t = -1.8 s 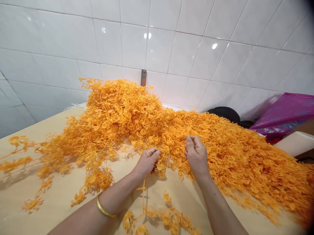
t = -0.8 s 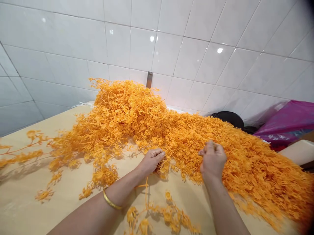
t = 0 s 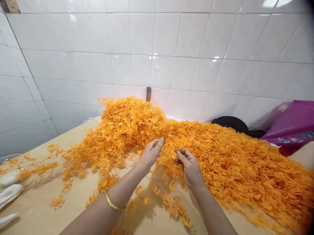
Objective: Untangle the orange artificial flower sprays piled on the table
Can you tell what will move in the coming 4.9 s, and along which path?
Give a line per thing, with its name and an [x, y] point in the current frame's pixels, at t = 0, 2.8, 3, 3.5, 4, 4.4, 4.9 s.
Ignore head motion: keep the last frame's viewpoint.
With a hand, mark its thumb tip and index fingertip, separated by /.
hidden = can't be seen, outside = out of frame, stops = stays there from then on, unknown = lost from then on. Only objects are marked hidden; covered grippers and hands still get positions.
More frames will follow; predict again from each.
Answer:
orange artificial flower spray: [156, 183] [153, 194] [154, 192] [155, 192] [156, 195] [154, 192] [156, 189]
left hand: [166, 142]/[166, 147] [168, 165]/[161, 170] [166, 162]/[161, 169] [165, 161]/[161, 168] [169, 163]/[163, 170] [161, 157]/[161, 163] [168, 162]/[165, 169]

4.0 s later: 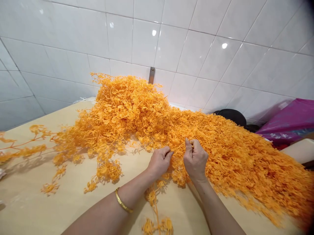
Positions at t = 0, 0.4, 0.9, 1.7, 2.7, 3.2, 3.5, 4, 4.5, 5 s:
orange artificial flower spray: [159, 183] [158, 180] [160, 177] [160, 176] [160, 177] [161, 179] [161, 182] [161, 178] stops
left hand: [173, 152]/[167, 159] [166, 146]/[165, 152] [175, 152]/[170, 158] [170, 146]/[171, 150] [178, 160]/[174, 160] [178, 157]/[173, 160] [173, 155]/[168, 157] [170, 150]/[169, 152] [178, 159]/[174, 160] [174, 153]/[170, 157]
right hand: [185, 142]/[187, 151] [222, 136]/[218, 141] [174, 151]/[172, 149] [204, 141]/[206, 137] [179, 150]/[176, 149] [191, 142]/[192, 145] [211, 141]/[212, 139] [184, 143]/[188, 144] [183, 146]/[182, 148] [205, 140]/[202, 147]

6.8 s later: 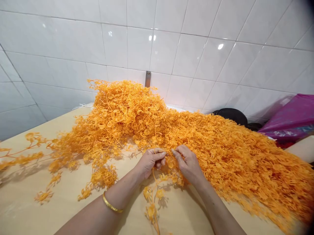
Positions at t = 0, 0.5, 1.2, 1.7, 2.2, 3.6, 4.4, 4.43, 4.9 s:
orange artificial flower spray: [157, 183] [152, 188] [149, 184] [148, 183] [154, 181] [153, 183] [165, 179] [165, 179] [165, 182]
left hand: [167, 153]/[167, 158] [170, 152]/[171, 160] [155, 142]/[157, 148] [152, 137]/[156, 145] [163, 146]/[166, 151] [169, 155]/[169, 157] [168, 155]/[168, 156] [168, 155]/[167, 156] [172, 160]/[172, 164]
right hand: [174, 151]/[176, 158] [185, 143]/[186, 153] [195, 141]/[196, 143] [163, 160]/[163, 160] [173, 151]/[174, 158] [171, 154]/[170, 157] [196, 143]/[196, 139] [195, 143]/[195, 138] [186, 145]/[189, 154]

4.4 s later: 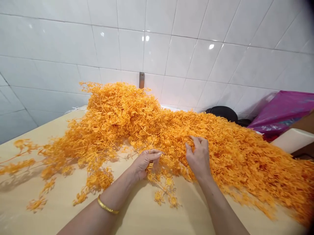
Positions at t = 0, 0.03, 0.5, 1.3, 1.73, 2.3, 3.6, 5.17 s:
left hand: [162, 155]/[162, 156] [162, 155]/[162, 155] [167, 159]/[166, 163] [159, 153]/[162, 152] [154, 144]/[161, 151] [165, 155]/[166, 159] [167, 154]/[164, 158] [168, 157]/[165, 161]
right hand: [188, 142]/[189, 138] [187, 142]/[188, 137] [179, 144]/[182, 153] [179, 146]/[178, 141] [173, 148]/[171, 144] [170, 148]/[170, 153] [166, 148]/[169, 148] [170, 145]/[170, 149]

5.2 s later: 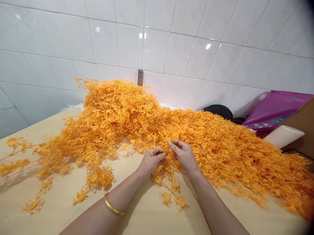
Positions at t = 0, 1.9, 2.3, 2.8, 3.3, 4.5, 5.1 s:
orange artificial flower spray: [167, 176] [160, 179] [161, 181] [160, 183] [155, 180] [163, 163] [159, 168]
left hand: [169, 153]/[166, 157] [161, 148]/[156, 155] [162, 148]/[157, 156] [164, 150]/[160, 155] [157, 141]/[162, 148] [172, 153]/[167, 156] [169, 155]/[164, 157]
right hand: [171, 142]/[171, 146] [197, 136]/[192, 141] [170, 146]/[170, 140] [183, 139]/[184, 147] [180, 142]/[177, 142] [176, 140]/[179, 146] [204, 133]/[205, 139]

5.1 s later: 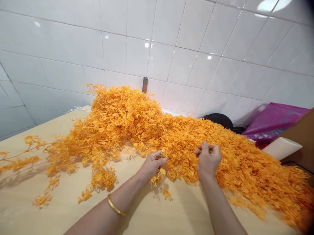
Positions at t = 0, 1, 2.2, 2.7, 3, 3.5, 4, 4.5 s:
orange artificial flower spray: [160, 171] [163, 168] [162, 165] [164, 164] [163, 165] [162, 168] [161, 169] [159, 168]
left hand: [170, 159]/[165, 161] [171, 154]/[169, 161] [159, 144]/[165, 154] [167, 155]/[165, 157] [167, 156]/[166, 159] [168, 160]/[165, 163] [168, 155]/[164, 158] [162, 151]/[159, 154]
right hand: [204, 140]/[204, 145] [179, 145]/[179, 149] [166, 151]/[163, 155] [171, 149]/[171, 155] [172, 151]/[170, 145] [168, 154]/[166, 156] [188, 142]/[187, 143] [162, 155]/[163, 157]

